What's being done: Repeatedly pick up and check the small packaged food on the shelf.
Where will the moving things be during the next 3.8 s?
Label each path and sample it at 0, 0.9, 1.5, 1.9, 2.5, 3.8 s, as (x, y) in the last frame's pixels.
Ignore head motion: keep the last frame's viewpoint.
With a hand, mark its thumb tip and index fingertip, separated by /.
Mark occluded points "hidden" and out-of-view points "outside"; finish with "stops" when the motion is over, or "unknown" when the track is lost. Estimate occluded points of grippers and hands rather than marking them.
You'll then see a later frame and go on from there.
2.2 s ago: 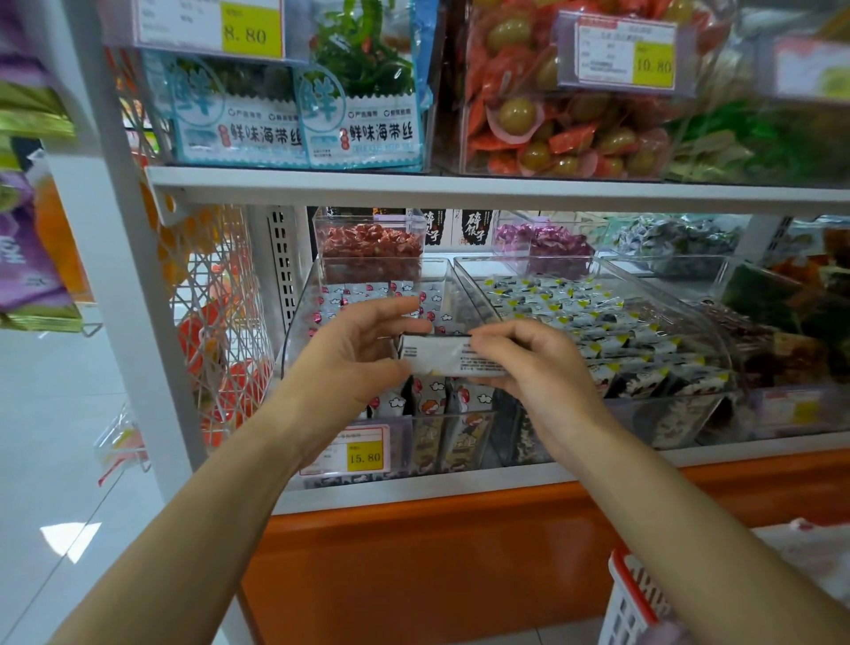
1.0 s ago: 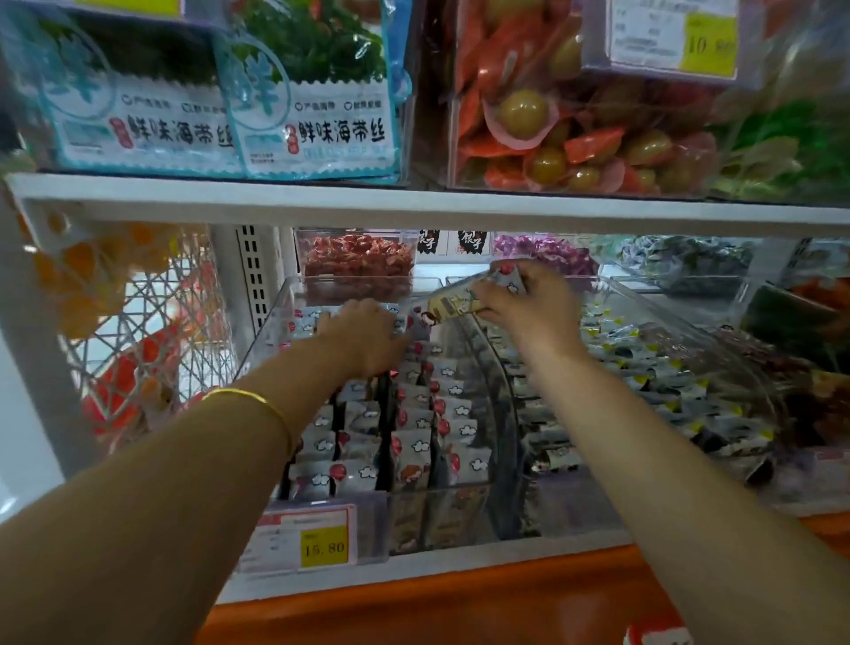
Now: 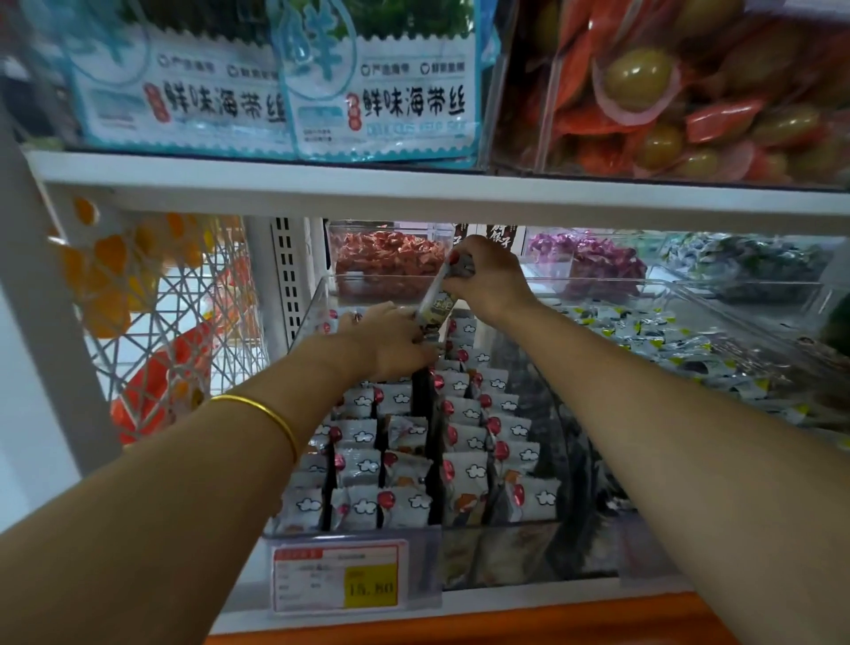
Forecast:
small white snack bar packet: (441, 293) (427, 319) hidden hidden hidden hidden
small white snack bar packet: hidden hidden (423, 316) (429, 285) (456, 425) (543, 511)
left hand: (439, 347)/(426, 343) (429, 354)/(443, 324) (428, 361)/(421, 336) (404, 367)/(403, 351) (375, 405)/(399, 398) (504, 432)/(547, 396)
right hand: (442, 278)/(449, 259) (433, 310)/(426, 309) (435, 297)/(428, 293) (464, 245)/(458, 248) (537, 399)/(527, 383) (536, 427)/(535, 419)

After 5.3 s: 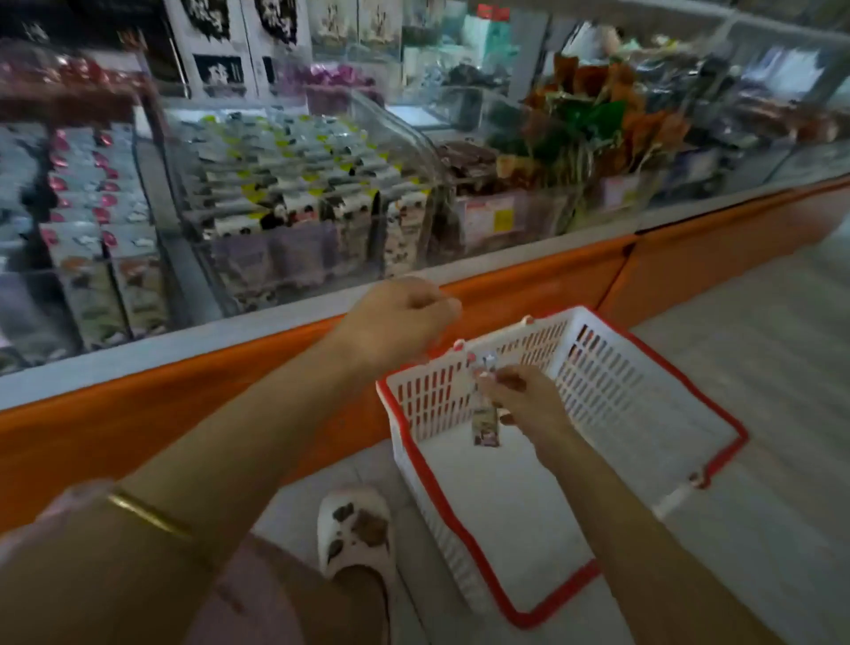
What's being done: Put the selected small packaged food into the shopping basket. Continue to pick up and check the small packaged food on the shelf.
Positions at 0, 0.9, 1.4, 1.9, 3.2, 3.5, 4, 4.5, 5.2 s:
small white snack bar packet: (485, 406) (473, 498) (473, 498) hidden hidden hidden hidden hidden hidden
small white snack bar packet: (139, 279) hidden hidden (137, 281) (85, 156) (54, 148) (7, 140) (3, 147) outside
left hand: (460, 291)/(465, 305) (436, 348)/(445, 352) (93, 191)/(122, 204) (4, 194)/(37, 171) (1, 171)/(32, 168) outside outside outside outside
right hand: (477, 377)/(485, 385) (484, 443)/(484, 443) (179, 177)/(159, 180) (108, 224)/(111, 216) (153, 95)/(153, 106) (130, 113)/(112, 120) (117, 127)/(97, 108) (88, 114)/(79, 120) (115, 107)/(101, 132)

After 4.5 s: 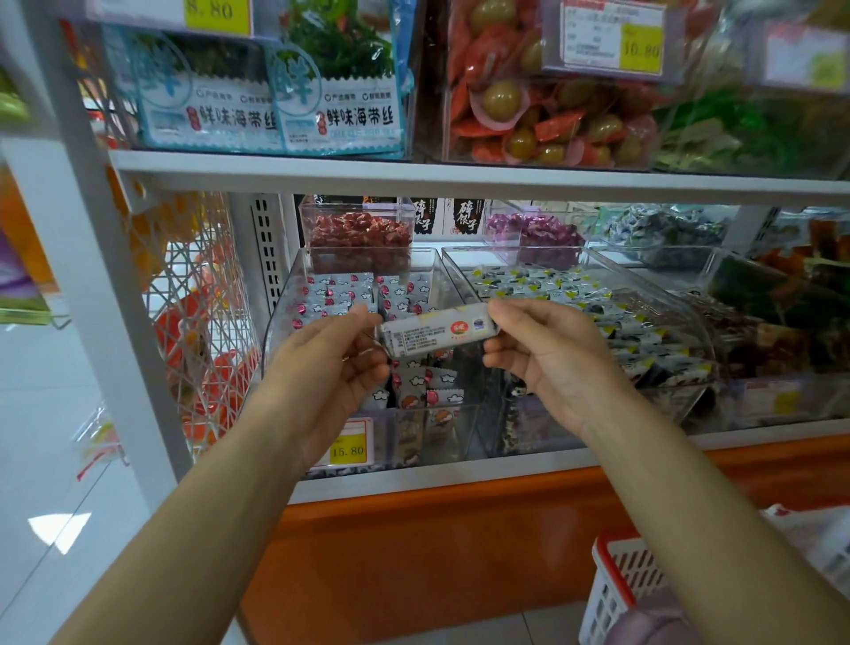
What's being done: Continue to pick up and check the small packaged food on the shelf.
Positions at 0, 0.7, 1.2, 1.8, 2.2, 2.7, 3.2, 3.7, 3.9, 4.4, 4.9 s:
small white snack bar packet: (436, 330) (438, 319) (437, 332) (459, 359) (457, 325) (501, 335) (453, 398) (450, 418) stops
small white snack bar packet: hidden hidden hidden hidden hidden hidden hidden hidden hidden (465, 317) (447, 317)
left hand: (371, 303)/(388, 320) (374, 314)/(367, 331) (386, 336)/(400, 324) (432, 354)/(429, 309) (406, 320)/(409, 306) (413, 384)/(457, 374) (407, 375)/(441, 343) (377, 361)/(423, 344) (378, 361)/(421, 341) (407, 337)/(408, 303) (393, 315)/(405, 320)
right hand: (487, 308)/(477, 310) (498, 300)/(485, 317) (485, 310)/(475, 300) (466, 313)/(469, 296) (484, 336)/(485, 301) (521, 305)/(526, 300) (436, 378)/(444, 357) (435, 352)/(430, 336) (426, 362)/(435, 353) (493, 267)/(502, 272) (500, 307)/(500, 307)

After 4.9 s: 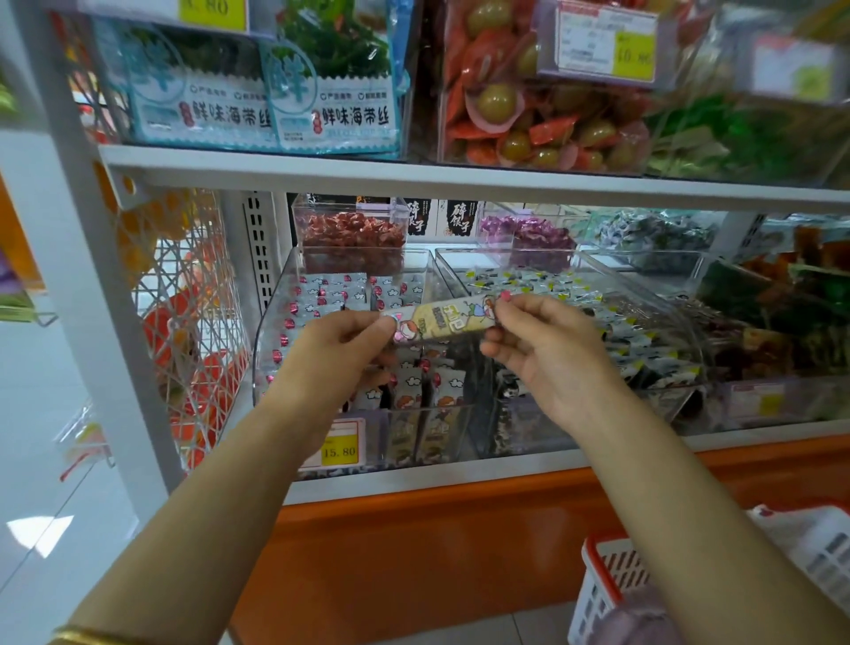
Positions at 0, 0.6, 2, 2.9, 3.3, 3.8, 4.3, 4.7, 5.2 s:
small white snack bar packet: (441, 318) (436, 320) (449, 356) (461, 315) (497, 310) (491, 316) (452, 336) (437, 346) hidden
left hand: (387, 315)/(399, 320) (379, 312)/(384, 315) (421, 335)/(420, 345) (401, 296)/(419, 315) (448, 349)/(431, 345) (448, 353)/(429, 355) (450, 371)/(428, 343) (440, 378)/(423, 335) (403, 353)/(401, 325)
right hand: (494, 308)/(494, 308) (491, 324)/(488, 317) (468, 312)/(465, 338) (480, 309)/(491, 283) (506, 301)/(520, 288) (490, 303)/(516, 277) (446, 326)/(452, 293) (451, 316)/(432, 326) (434, 301)/(438, 304)

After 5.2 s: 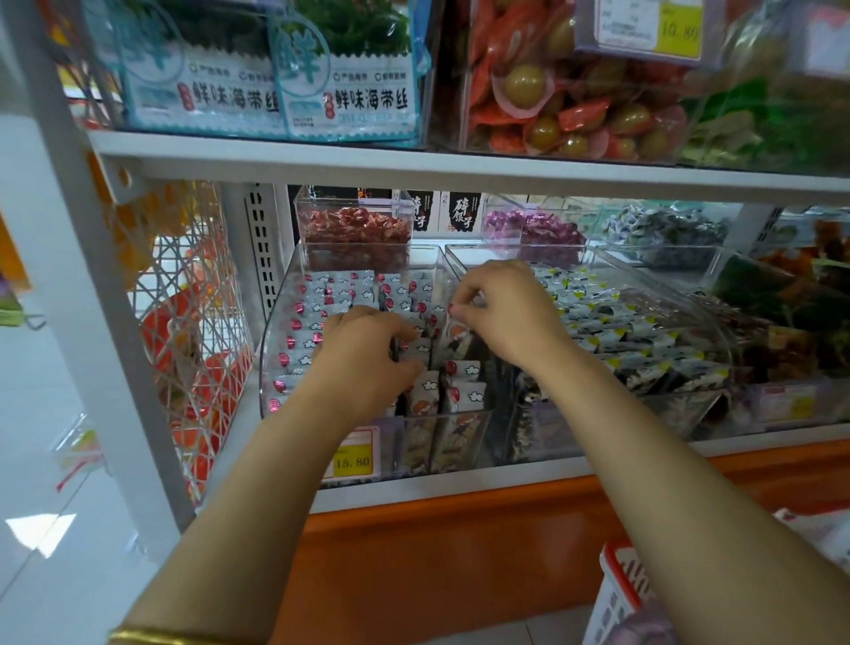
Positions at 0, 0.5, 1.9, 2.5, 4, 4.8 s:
small white snack bar packet: (453, 335) (490, 292) (467, 315) (448, 324) (522, 308) (462, 330)
left hand: (417, 355)/(414, 326) (421, 319)/(420, 296) (404, 304)/(420, 328) (393, 286)/(412, 305) (447, 336)/(443, 356) (429, 359)/(464, 364)
right hand: (449, 300)/(453, 303) (551, 249)/(547, 257) (524, 294)/(518, 310) (505, 334)/(501, 295) (537, 290)/(543, 284) (441, 335)/(452, 310)

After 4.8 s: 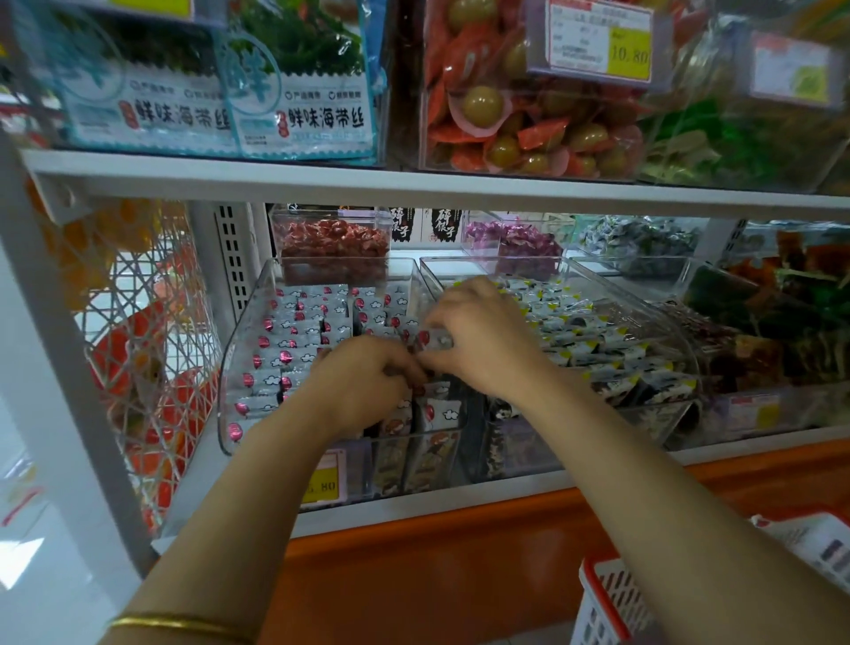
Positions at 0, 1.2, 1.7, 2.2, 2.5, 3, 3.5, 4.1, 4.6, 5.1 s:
small white snack bar packet: hidden (449, 310) (423, 338) (428, 341) (419, 338) (424, 345) (423, 350) (448, 376) (409, 349) (473, 307)
left hand: (398, 376)/(433, 381) (375, 326)/(371, 293) (365, 322)/(375, 333) (376, 327)/(383, 333) (365, 322)/(381, 337) (358, 331)/(371, 345) (374, 338)/(389, 320) (413, 356)/(426, 346) (367, 319)/(383, 346) (399, 328)/(392, 350)
right hand: (410, 351)/(422, 325) (501, 267)/(503, 279) (483, 326)/(484, 334) (479, 332)/(474, 333) (469, 336)/(462, 346) (486, 327)/(472, 329) (479, 330)/(465, 317) (465, 329)/(471, 357) (435, 357)/(431, 313) (485, 289)/(494, 283)

